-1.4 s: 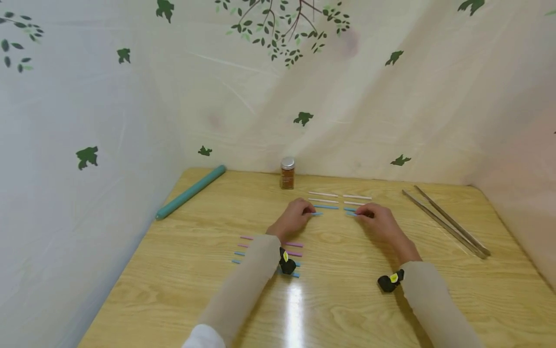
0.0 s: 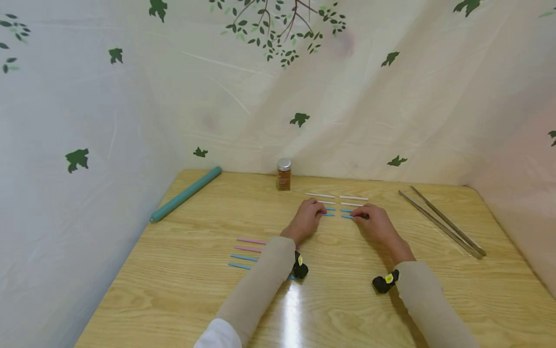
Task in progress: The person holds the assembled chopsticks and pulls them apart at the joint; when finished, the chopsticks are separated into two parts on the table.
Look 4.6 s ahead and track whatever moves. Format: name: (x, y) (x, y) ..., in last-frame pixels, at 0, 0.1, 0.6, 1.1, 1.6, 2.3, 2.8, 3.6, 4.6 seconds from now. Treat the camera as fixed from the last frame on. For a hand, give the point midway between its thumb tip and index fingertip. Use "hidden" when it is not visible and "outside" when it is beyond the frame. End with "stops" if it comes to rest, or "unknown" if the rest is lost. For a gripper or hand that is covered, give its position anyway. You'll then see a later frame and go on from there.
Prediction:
pink chopstick half: (252, 241) (252, 241) (252, 241) (252, 241) (252, 241) (252, 241) (253, 242) (265, 234) (270, 230)
pink chopstick half: (284, 246) (284, 246) (284, 246) (284, 246) (284, 246) (284, 246) (284, 246) (293, 236) (297, 232)
left hand: (325, 213) (325, 213) (322, 211) (292, 214) (263, 222) (254, 237) (256, 239) (270, 235) (278, 230)
right hand: (353, 217) (353, 217) (352, 215) (328, 218) (309, 226) (290, 243) (290, 245) (286, 235) (292, 232)

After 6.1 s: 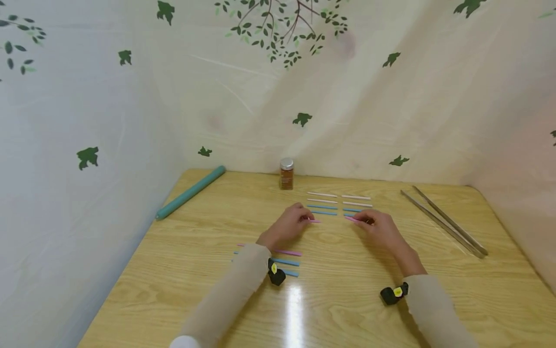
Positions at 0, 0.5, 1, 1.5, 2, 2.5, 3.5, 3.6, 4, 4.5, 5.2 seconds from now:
pink chopstick half: (306, 220) (316, 221) (320, 221) stops
pink chopstick half: (253, 246) (253, 246) (253, 246) (253, 246) (253, 246) (253, 246) (253, 246) (253, 246) (254, 248) (260, 241) (276, 233)
pink chopstick half: (286, 252) (286, 252) (286, 252) (286, 252) (286, 252) (286, 252) (286, 252) (286, 252) (285, 251) (290, 243) (304, 236)
left hand: (313, 221) (322, 220) (325, 220) (325, 219) (327, 218) (301, 213) (254, 241) (255, 244) (256, 246) (262, 240) (284, 234)
right hand: (355, 222) (357, 223) (356, 224) (356, 223) (354, 220) (327, 225) (295, 246) (294, 248) (292, 253) (296, 245) (296, 236)

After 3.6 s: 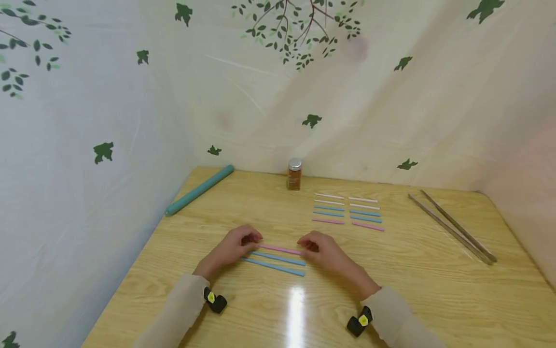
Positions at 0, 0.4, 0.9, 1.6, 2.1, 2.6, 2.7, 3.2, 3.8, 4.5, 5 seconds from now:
pink chopstick half: (260, 246) (261, 246) (268, 239) (284, 232) (286, 232) (286, 233) (286, 233) (287, 232) (290, 230) (263, 221) (245, 214)
pink chopstick half: (291, 251) (291, 251) (297, 243) (311, 236) (313, 236) (313, 238) (313, 237) (315, 238) (317, 235) (320, 234) (375, 224)
left hand: (262, 242) (263, 245) (269, 239) (291, 233) (292, 233) stops
right hand: (300, 248) (298, 253) (303, 245) (302, 236) (305, 237) (307, 237) (307, 238) (310, 238) (313, 236) (319, 234) (375, 225)

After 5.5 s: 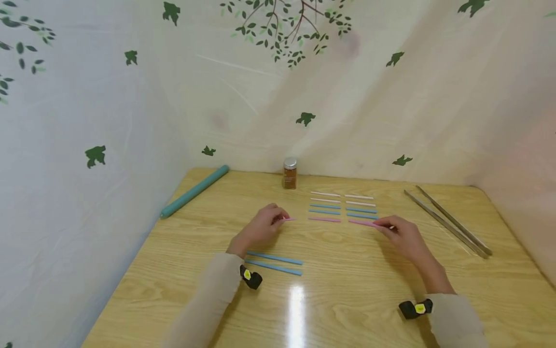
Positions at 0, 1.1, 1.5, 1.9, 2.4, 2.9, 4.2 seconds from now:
pink chopstick half: (278, 220) (322, 227) stops
pink chopstick half: (380, 226) (365, 231) stops
left hand: (286, 220) (326, 225) (326, 224) (327, 224) (317, 220) (265, 228) (255, 252)
right hand: (377, 226) (363, 230) (364, 229) (364, 229) (361, 226) (335, 228) (296, 260)

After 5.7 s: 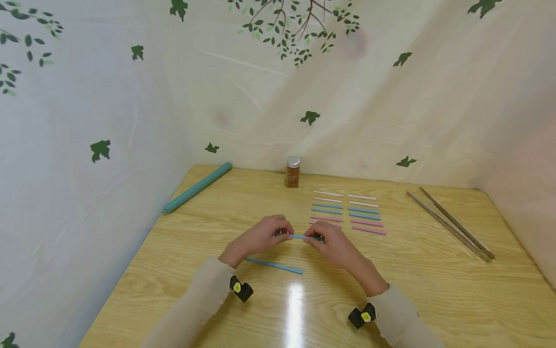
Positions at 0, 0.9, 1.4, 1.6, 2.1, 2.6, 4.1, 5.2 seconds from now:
blue chopstick half: (283, 235) (266, 225) (257, 220) (275, 225) (316, 234) (325, 234) stops
blue chopstick half: (311, 238) (341, 234) (368, 237) stops
right hand: (305, 239) (335, 234) (365, 236) (371, 236) (372, 238) (369, 238) (367, 235) (299, 258)

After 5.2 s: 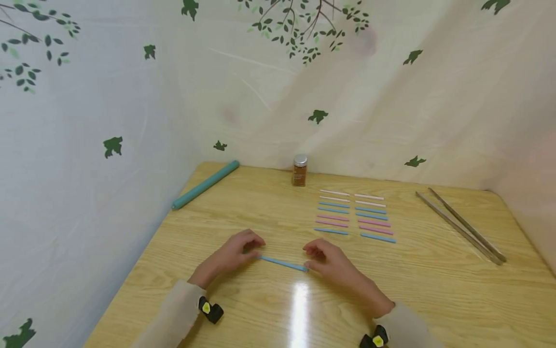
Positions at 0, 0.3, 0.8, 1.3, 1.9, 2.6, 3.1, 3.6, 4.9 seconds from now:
blue chopstick half: (260, 257) (260, 257) (262, 258) (284, 246) (302, 236) (302, 238) (301, 237) (304, 237) (246, 208)
blue chopstick half: (292, 266) (292, 266) (294, 263) (315, 245) (330, 241) (330, 242) (330, 243) (333, 244) (403, 236)
left hand: (264, 249) (261, 254) (262, 256) (286, 244) (311, 238) (311, 239) (310, 239) (312, 239) (255, 210)
right hand: (305, 256) (300, 264) (303, 265) (320, 244) (321, 241) (323, 243) (324, 244) (327, 244) (398, 235)

